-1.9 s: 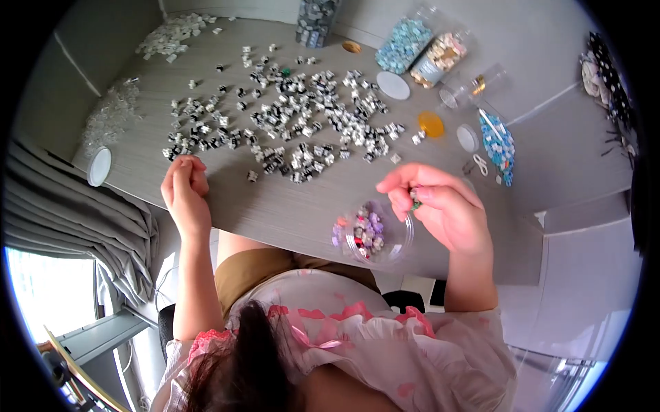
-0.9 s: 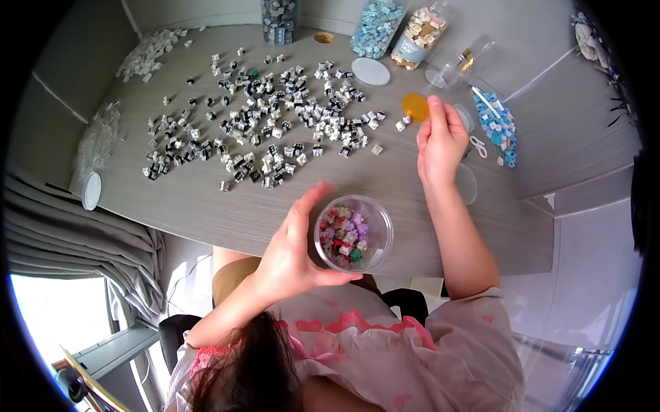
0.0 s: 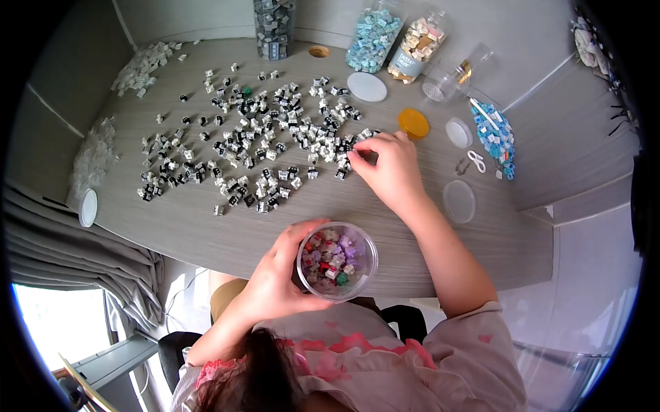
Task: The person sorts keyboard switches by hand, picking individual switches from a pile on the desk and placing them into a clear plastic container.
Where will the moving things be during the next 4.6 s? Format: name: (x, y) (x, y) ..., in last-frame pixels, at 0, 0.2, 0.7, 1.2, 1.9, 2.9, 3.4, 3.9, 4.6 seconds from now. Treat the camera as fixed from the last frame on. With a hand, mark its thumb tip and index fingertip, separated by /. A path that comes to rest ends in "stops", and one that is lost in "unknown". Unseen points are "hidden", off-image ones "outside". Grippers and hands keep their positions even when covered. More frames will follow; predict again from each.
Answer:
right hand: (354, 156)/(360, 149) (352, 144)/(356, 138) (316, 164)/(312, 152) (336, 131)/(328, 130) (332, 127)/(328, 131) (362, 101)/(349, 116) (334, 112)/(318, 118) (315, 154)/(323, 141) (347, 115)/(340, 130)

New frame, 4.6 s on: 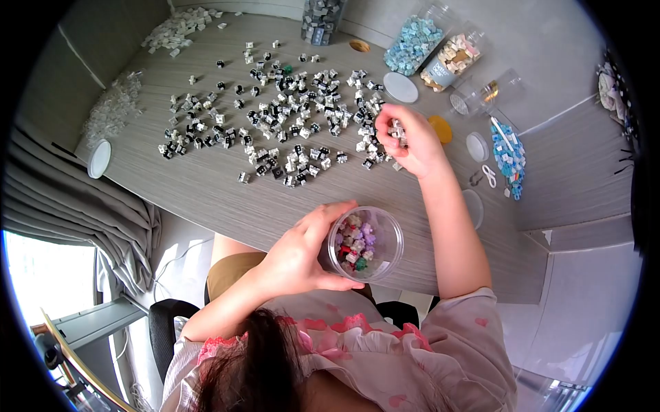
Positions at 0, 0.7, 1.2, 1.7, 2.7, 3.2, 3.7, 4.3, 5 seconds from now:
clear plastic jar: (364, 243) (363, 243) (349, 245) (359, 243) stops
white and black keyboard switch: (429, 141) (429, 141) (429, 141) (431, 141) (455, 152) (451, 132) hidden hidden hidden
beige keyboard switch: (397, 166) (397, 166) (397, 166) (397, 166) (397, 166) (397, 166) (397, 166) (392, 156) (383, 149)
left hand: (354, 288)/(349, 204) (354, 287)/(351, 203) (353, 284)/(348, 203) (353, 286)/(346, 205) (423, 151)/(421, 138) (407, 141)/(414, 128) (292, 96)/(292, 111) (216, 126)/(229, 136) (275, 168)/(297, 147)
right hand: (387, 109)/(377, 121) (377, 126)/(376, 147) (363, 264)/(354, 254) (436, 152)/(428, 140) (450, 158)/(452, 148) (460, 135)/(447, 120) (414, 113)/(409, 107) (380, 165)/(379, 154) (386, 159)/(389, 150)

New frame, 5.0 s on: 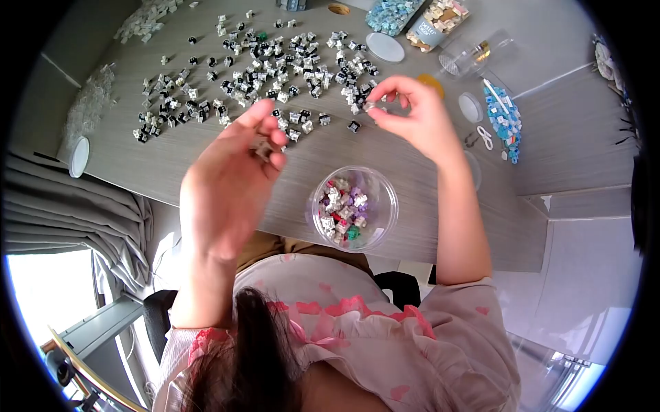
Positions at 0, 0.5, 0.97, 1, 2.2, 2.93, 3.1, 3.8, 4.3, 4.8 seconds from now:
beige keyboard switch: (369, 107) (387, 203) hidden hidden hidden hidden hidden hidden hidden hidden
left hand: (245, 131)/(268, 106) (364, 244)/(383, 230) (243, 164)/(234, 161) (237, 157)/(228, 153) (186, 120)/(187, 113) (181, 124)/(186, 115) (188, 124)/(190, 114) (188, 119)/(185, 108) (210, 96)/(201, 98) (210, 87)/(209, 92)
right hand: (373, 116)/(375, 107) (393, 216)/(382, 197) (304, 119)/(293, 111) (295, 118)/(282, 111) (247, 107)/(245, 92) (239, 98)/(239, 85) (239, 86)/(248, 82) (251, 112)/(251, 95) (263, 38)/(254, 45) (276, 37)/(257, 46)

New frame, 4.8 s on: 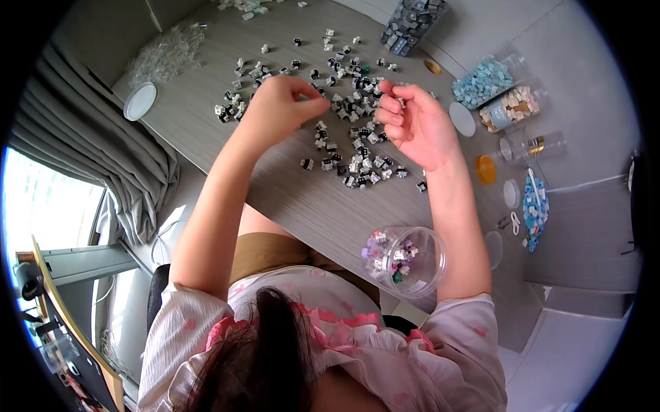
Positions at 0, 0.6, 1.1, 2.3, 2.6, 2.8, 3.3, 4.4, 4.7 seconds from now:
left hand: (319, 104)/(312, 106) (315, 127)/(336, 127) (245, 128)/(245, 133) (261, 147)/(284, 136) (273, 156)/(284, 163) (265, 160)/(271, 174) (237, 124)/(237, 131) (234, 146)/(239, 139) (234, 141)/(241, 136)
right hand: (398, 89)/(378, 89) (345, 130)/(310, 123) (341, 130)/(331, 119) (316, 150)/(310, 134) (303, 134)/(301, 117) (293, 133)/(296, 117) (310, 116)/(321, 120) (304, 79)/(288, 79) (282, 80)/(276, 71)

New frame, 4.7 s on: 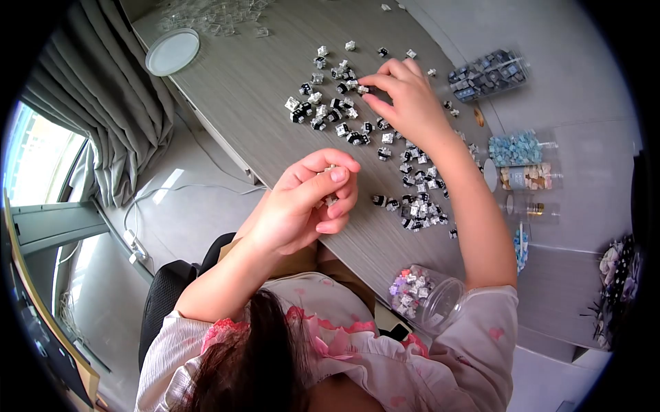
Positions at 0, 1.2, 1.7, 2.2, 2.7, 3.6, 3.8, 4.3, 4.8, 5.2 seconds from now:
white keyboard switch: (351, 45) (351, 45) (351, 45) (351, 45) (351, 45) (351, 45) (351, 45) (351, 45) (351, 41) (323, 201)
right hand: (371, 96)/(368, 83) (385, 52)/(373, 57) (354, 76)/(350, 61) (364, 49)/(360, 54) (381, 51)/(368, 55) (357, 63)/(344, 49) (346, 66)/(330, 50) (387, 36)/(375, 39) (356, 46)/(352, 38) (337, 207)/(332, 192)

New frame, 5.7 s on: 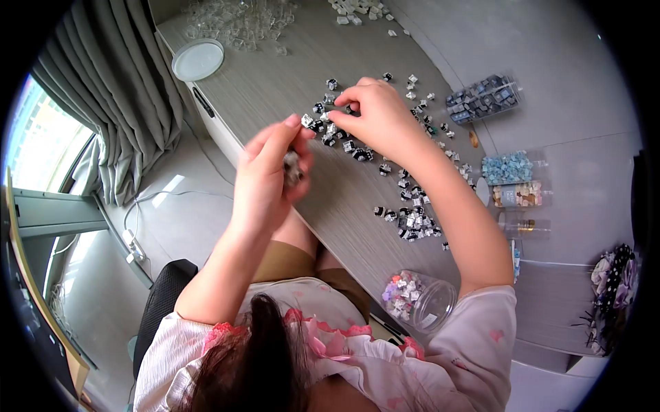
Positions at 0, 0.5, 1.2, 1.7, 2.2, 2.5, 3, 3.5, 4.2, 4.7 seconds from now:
white keyboard switch: (306, 121) (307, 119) (268, 101) hidden hidden hidden hidden hidden hidden hidden
left hand: (290, 117)/(305, 135) (299, 123)/(304, 110) (256, 105)/(272, 100) (235, 105)/(241, 104) (399, 211)/(404, 231) (500, 286)/(491, 297) (492, 314)/(482, 314) (462, 317)/(454, 314) (347, 144)/(355, 122) (347, 145)/(349, 126)
right hand: (337, 114)/(344, 105) (367, 86)/(361, 99) (378, 119)/(368, 119) (368, 137)/(362, 125) (526, 195)/(514, 208) (498, 303)/(479, 291) (477, 313)/(464, 296) (431, 177)/(430, 169) (403, 161)/(407, 153) (417, 155)/(414, 143)

